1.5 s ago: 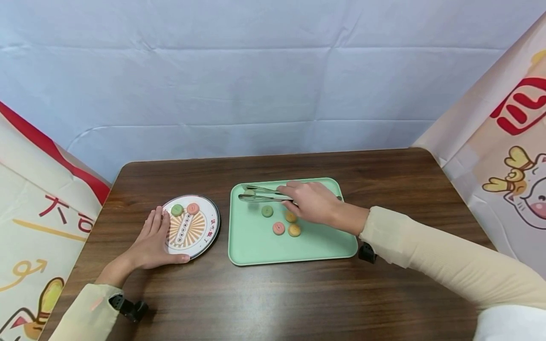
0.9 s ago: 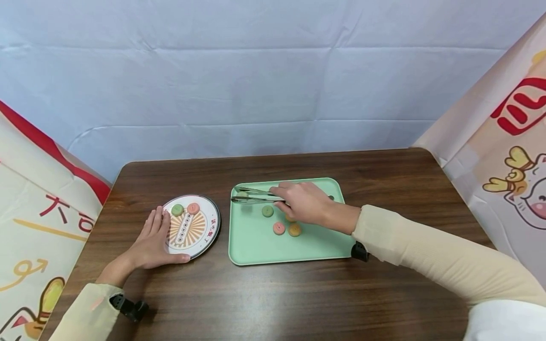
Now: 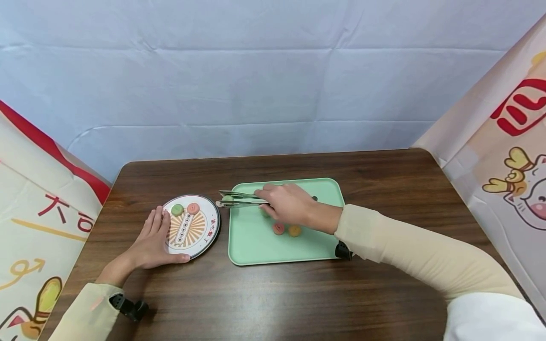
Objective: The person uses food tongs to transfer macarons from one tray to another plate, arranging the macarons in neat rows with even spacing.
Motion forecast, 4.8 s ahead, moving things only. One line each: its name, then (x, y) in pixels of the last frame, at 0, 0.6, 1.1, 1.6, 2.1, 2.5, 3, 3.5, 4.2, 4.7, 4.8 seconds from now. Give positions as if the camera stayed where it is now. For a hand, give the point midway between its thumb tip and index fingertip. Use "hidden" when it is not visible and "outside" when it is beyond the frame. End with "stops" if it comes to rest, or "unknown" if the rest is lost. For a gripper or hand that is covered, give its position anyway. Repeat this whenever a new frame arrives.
metal food tongs: (253, 199) (243, 202) (237, 203) (232, 204) (230, 204) (229, 205) (227, 206) (224, 207) stops
green macaron: (227, 199) (220, 202) (215, 203) (211, 204) (211, 205) (210, 207) (209, 207) (206, 209) (201, 211) (204, 206) (204, 206)
right hand: (264, 202) (256, 204) (250, 205) (245, 206) (243, 207) (243, 207) (241, 208) (238, 209) (234, 211) (236, 207) (236, 207)

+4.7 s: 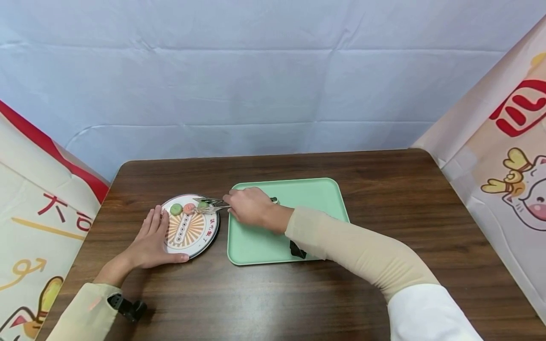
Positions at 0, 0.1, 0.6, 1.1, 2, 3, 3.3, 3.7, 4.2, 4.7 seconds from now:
metal food tongs: (220, 205) (220, 205) (220, 205) (222, 204) (225, 204) (228, 204) (229, 204) (234, 204) (247, 200) (256, 197)
right hand: (235, 206) (235, 207) (235, 207) (236, 205) (239, 205) (241, 203) (241, 203) (247, 204) (258, 201) (265, 198)

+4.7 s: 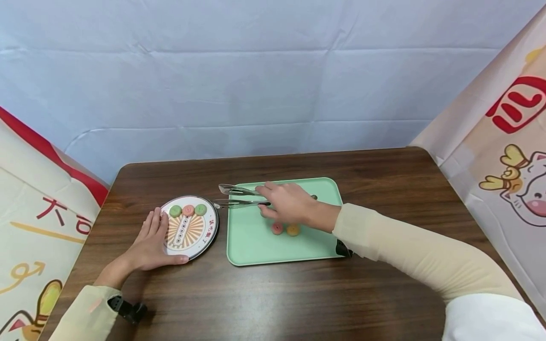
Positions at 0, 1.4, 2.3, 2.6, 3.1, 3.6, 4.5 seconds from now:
metal food tongs: (254, 197) (275, 200) (291, 203) (297, 204) (306, 206) (310, 208) (312, 214)
right hand: (264, 198) (286, 202) (301, 205) (308, 206) (316, 209) (320, 211) (322, 215)

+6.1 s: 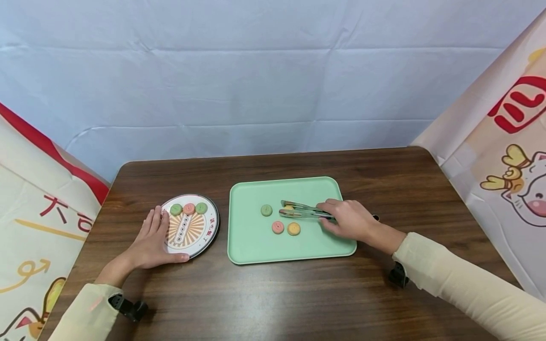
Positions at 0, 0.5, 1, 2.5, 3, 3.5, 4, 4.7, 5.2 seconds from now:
metal food tongs: (314, 211) (313, 212) (310, 208) (297, 203) (292, 202) (288, 203) (283, 203) (270, 206) (261, 208)
yellow macaron: (289, 208) (288, 208) (285, 205) (272, 201) (267, 200) (262, 201) (256, 201) (244, 204) (233, 207)
right hand: (324, 214) (323, 213) (321, 211) (309, 206) (304, 205) (299, 205) (294, 206) (282, 208) (272, 210)

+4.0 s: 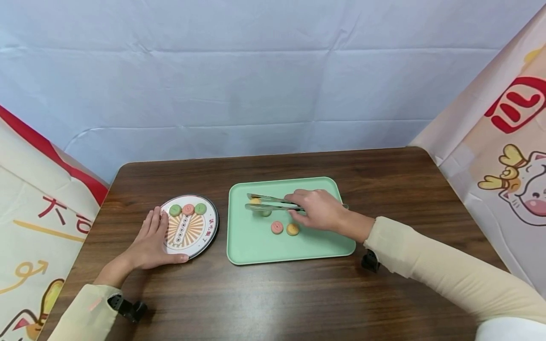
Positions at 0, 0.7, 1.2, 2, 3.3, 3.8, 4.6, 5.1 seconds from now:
metal food tongs: (282, 204) (269, 206) (260, 208) (247, 212) (232, 218) (229, 219) (225, 222) (224, 221)
yellow macaron: (255, 202) (243, 205) (232, 207) (220, 212) (206, 218) (204, 221) stops
right hand: (293, 206) (281, 208) (271, 211) (259, 214) (245, 219) (241, 221) stops

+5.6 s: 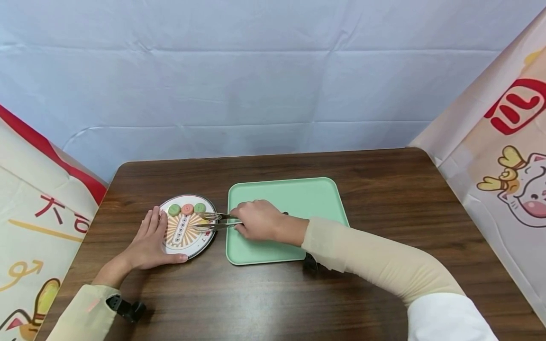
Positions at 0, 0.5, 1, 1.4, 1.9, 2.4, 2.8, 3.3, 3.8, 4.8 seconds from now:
metal food tongs: (226, 220) (224, 221) (216, 222) (211, 222) (205, 223) (202, 223) (202, 223) (204, 223) (205, 225) (211, 223)
yellow macaron: (203, 222) (200, 223) (191, 223) (184, 224) (173, 224) stops
right hand: (241, 222) (241, 224) (232, 223) (226, 225) (221, 227) (220, 227) (219, 228) (221, 227) (222, 228) (227, 227)

